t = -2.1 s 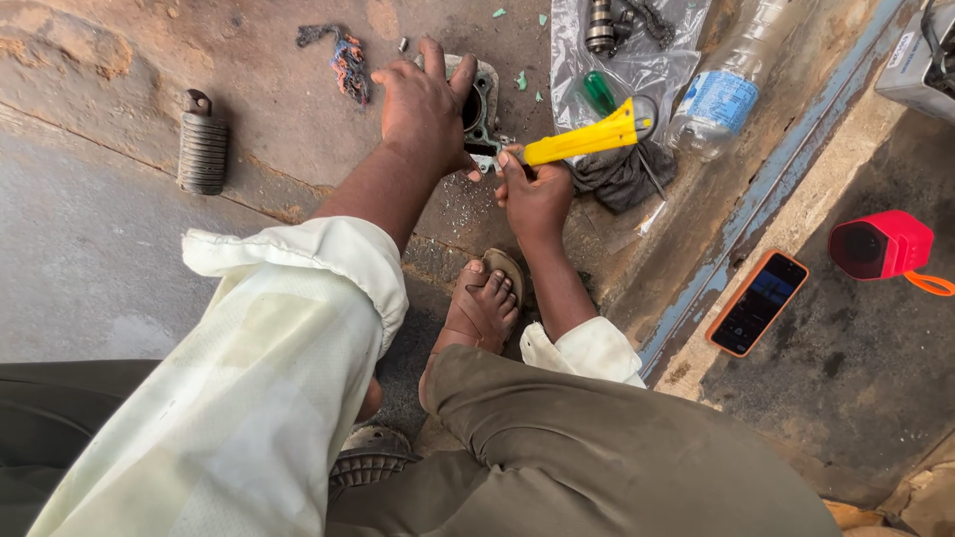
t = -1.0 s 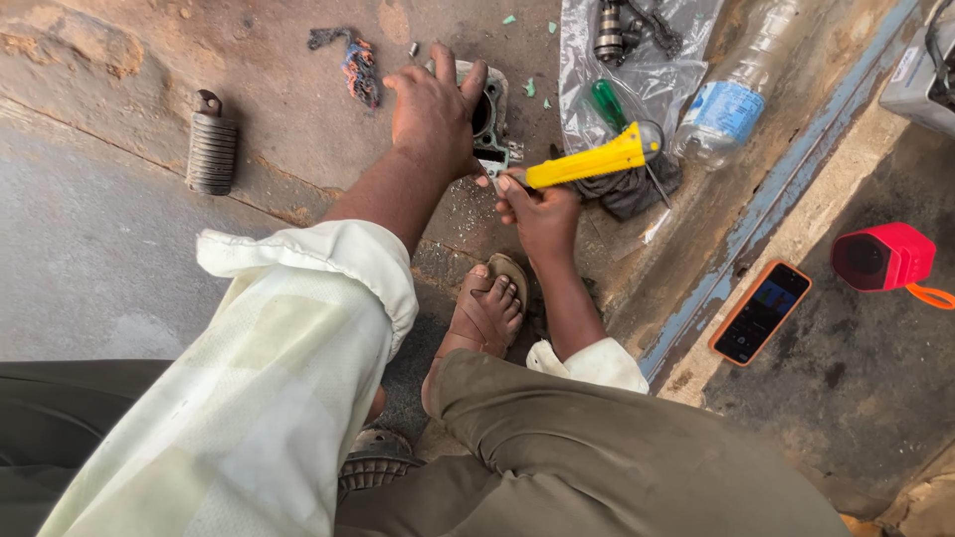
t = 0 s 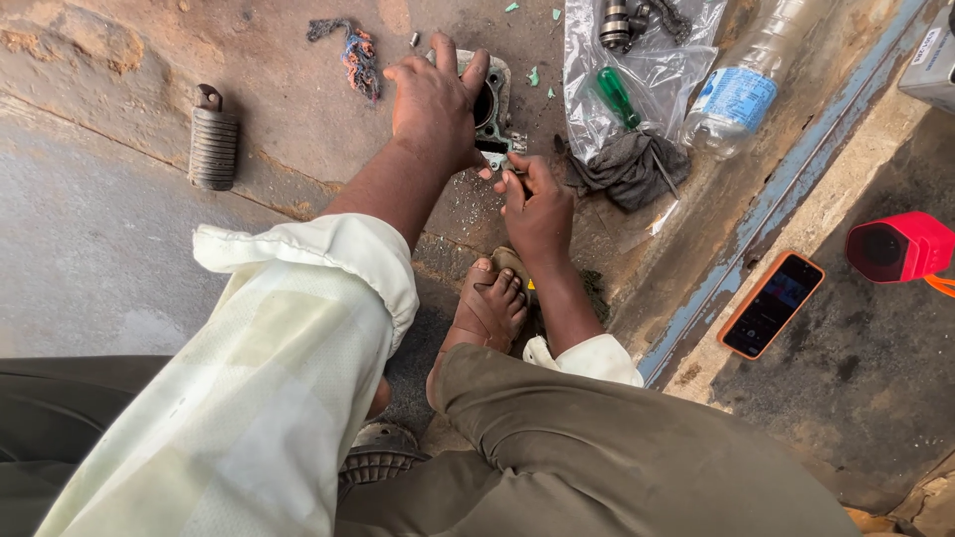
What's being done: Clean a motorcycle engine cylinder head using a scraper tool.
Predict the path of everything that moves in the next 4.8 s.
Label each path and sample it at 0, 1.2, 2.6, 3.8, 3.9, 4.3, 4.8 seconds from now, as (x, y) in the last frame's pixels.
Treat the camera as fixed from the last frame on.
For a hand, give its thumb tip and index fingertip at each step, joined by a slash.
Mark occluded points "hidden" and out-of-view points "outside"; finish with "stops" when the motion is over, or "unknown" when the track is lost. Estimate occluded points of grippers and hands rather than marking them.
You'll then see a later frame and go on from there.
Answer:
yellow utility knife: (516, 201) (509, 208) (513, 175) (511, 192) (526, 205) (524, 193) (522, 203)

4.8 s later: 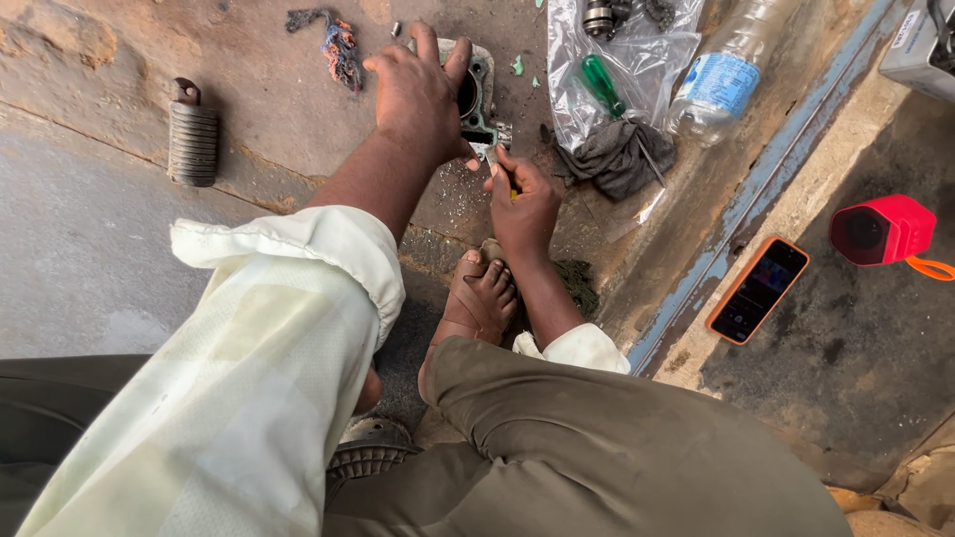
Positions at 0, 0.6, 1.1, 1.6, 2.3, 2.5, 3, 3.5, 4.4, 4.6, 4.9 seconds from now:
yellow utility knife: (512, 192) (515, 189) (510, 190) (504, 198) (498, 205) (528, 192) (507, 179) (536, 218) (583, 283) (623, 281) (582, 264)
metal engine cylinder block: (469, 97) (469, 97) (469, 97) (469, 97) (473, 108) (464, 91) (458, 107) stops
dark green rag: (575, 285) (575, 285) (575, 285) (575, 285) (575, 285) (575, 285) (575, 285) (575, 285) (575, 285) (575, 285) (570, 308)
left hand: (471, 165)/(457, 35) (476, 165)/(460, 37) (478, 166)/(460, 39) (473, 165)/(460, 38) (465, 170)/(461, 44) (482, 157)/(420, 35) (443, 185)/(427, 42) (447, 177)/(423, 44) (441, 188)/(418, 54) (444, 188)/(423, 53) (448, 183)/(418, 47)
right hand: (500, 171)/(498, 151) (501, 166)/(500, 145) (495, 164)/(496, 144) (490, 174)/(490, 153) (481, 180)/(482, 162) (515, 167)/(517, 148) (493, 151)/(496, 133) (490, 152)/(487, 147) (557, 203)/(588, 180) (602, 189)/(618, 173) (552, 287)/(593, 260)

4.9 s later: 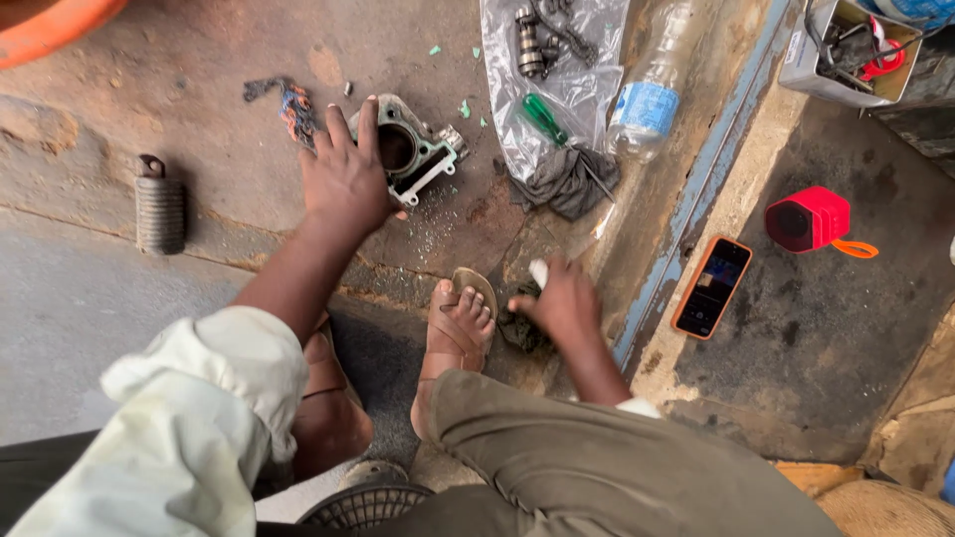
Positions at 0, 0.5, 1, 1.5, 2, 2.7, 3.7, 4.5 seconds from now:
yellow utility knife: (542, 277) (547, 312) (581, 326) (812, 258) (517, 105) (538, 188) (534, 234) (547, 219)
metal engine cylinder block: (400, 149) (414, 166) (414, 166) (414, 166) (414, 166) (414, 166) (419, 146) (420, 167)
dark green rag: (521, 319) (532, 247) (346, 185) (238, 163) hidden hidden (318, 190) (318, 190)
left hand: (404, 215)/(362, 95) (514, 243)/(527, 227) (380, 145)/(313, 150) (324, 136)/(286, 129) (333, 216)/(310, 214) (379, 191)/(354, 58) (449, 185)/(427, 106) (448, 193)/(437, 130)
right hand: (516, 303)/(552, 273) (537, 252)/(547, 241) (578, 273)/(579, 257) (799, 150)/(790, 160) (582, 77)/(577, 66) (489, 155)/(492, 143) (482, 182)/(484, 174) (488, 181)/(490, 173)

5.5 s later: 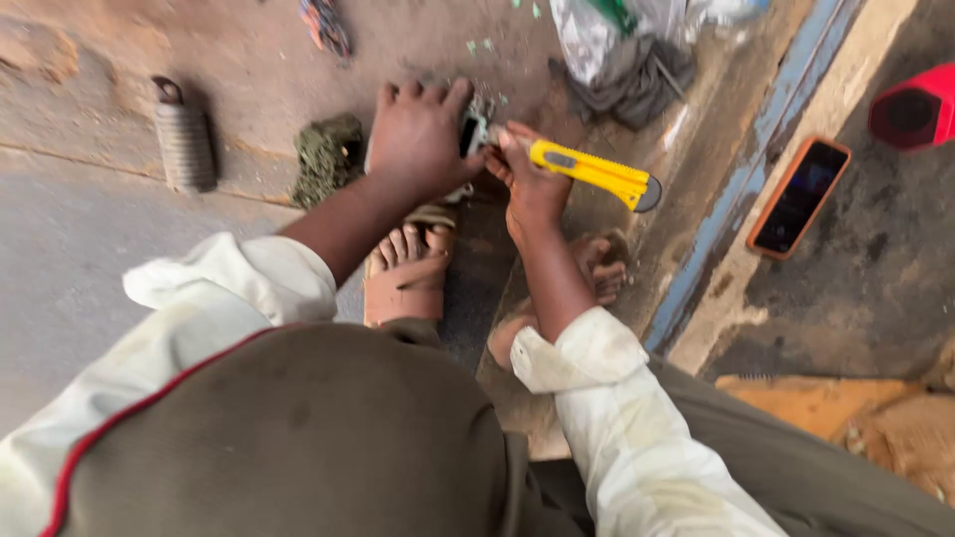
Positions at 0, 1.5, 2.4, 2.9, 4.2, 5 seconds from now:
yellow utility knife: (585, 169) (591, 158) (586, 161) (590, 161) (591, 154) (606, 80)
left hand: (479, 155)/(458, 78) (483, 151)/(458, 78) (482, 156)/(455, 80) (483, 150)/(459, 74) (479, 152)/(453, 80) (484, 112)/(455, 52)
right hand: (507, 138)/(513, 124) (507, 132)/(507, 123) (505, 138)/(506, 130) (505, 135)/(507, 127) (503, 134)/(504, 128) (506, 104)/(512, 96)

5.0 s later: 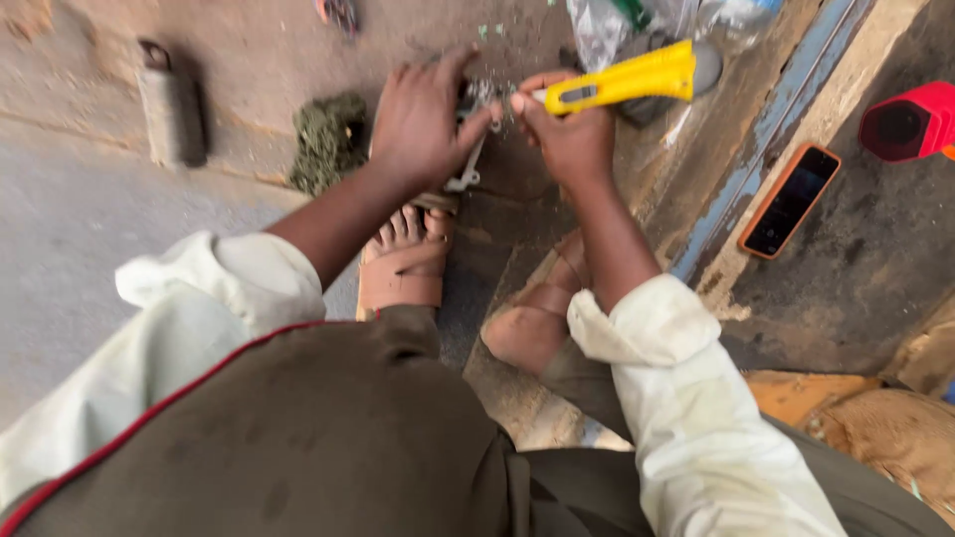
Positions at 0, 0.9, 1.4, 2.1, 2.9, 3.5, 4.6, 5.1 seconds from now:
yellow utility knife: (621, 82) (576, 94) (556, 88) (513, 92) (529, 133) (597, 128) (608, 152) (608, 163)
metal engine cylinder block: (460, 140) (456, 139) (458, 144) (459, 146) (462, 140) (460, 135) (476, 135) (481, 134)
left hand: (498, 107)/(472, 44) (457, 75)/(451, 61) (455, 85)/(454, 65) (457, 90)/(456, 76) (457, 84)/(456, 72) (475, 64)/(453, 69) (501, 146)/(486, 80) (503, 146)/(489, 77)
right hand: (519, 100)/(526, 92) (505, 104)/(516, 101) (508, 104)/(518, 105) (480, 158)/(486, 146) (484, 162)/(490, 155) (519, 148)/(515, 143) (536, 131)/(544, 127) (536, 135)/(544, 136)

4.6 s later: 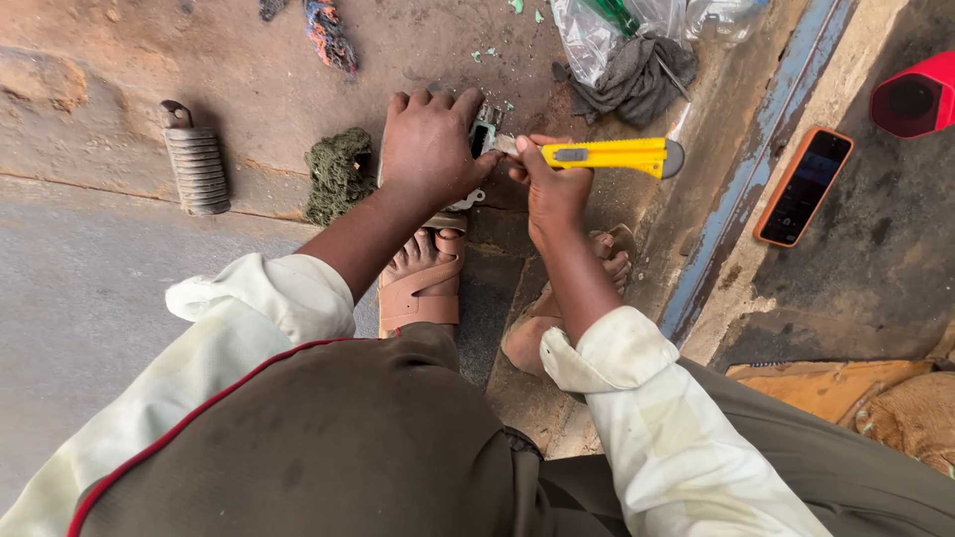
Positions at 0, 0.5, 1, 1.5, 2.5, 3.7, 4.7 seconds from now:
yellow utility knife: (597, 155) (598, 166) (618, 145) (575, 202) (526, 173) (510, 188) (515, 177)
left hand: (489, 159)/(469, 96) (491, 159)/(472, 94) (486, 163)/(466, 100) (480, 159)/(462, 98) (476, 156)/(470, 93) (469, 153)/(468, 88) (452, 136)/(464, 95)
right hand: (523, 141)/(532, 136) (525, 145)/(532, 144) (547, 140)/(554, 140) (580, 138)/(571, 135) (502, 146)/(509, 119) (493, 151)/(501, 132) (501, 149)/(510, 138)

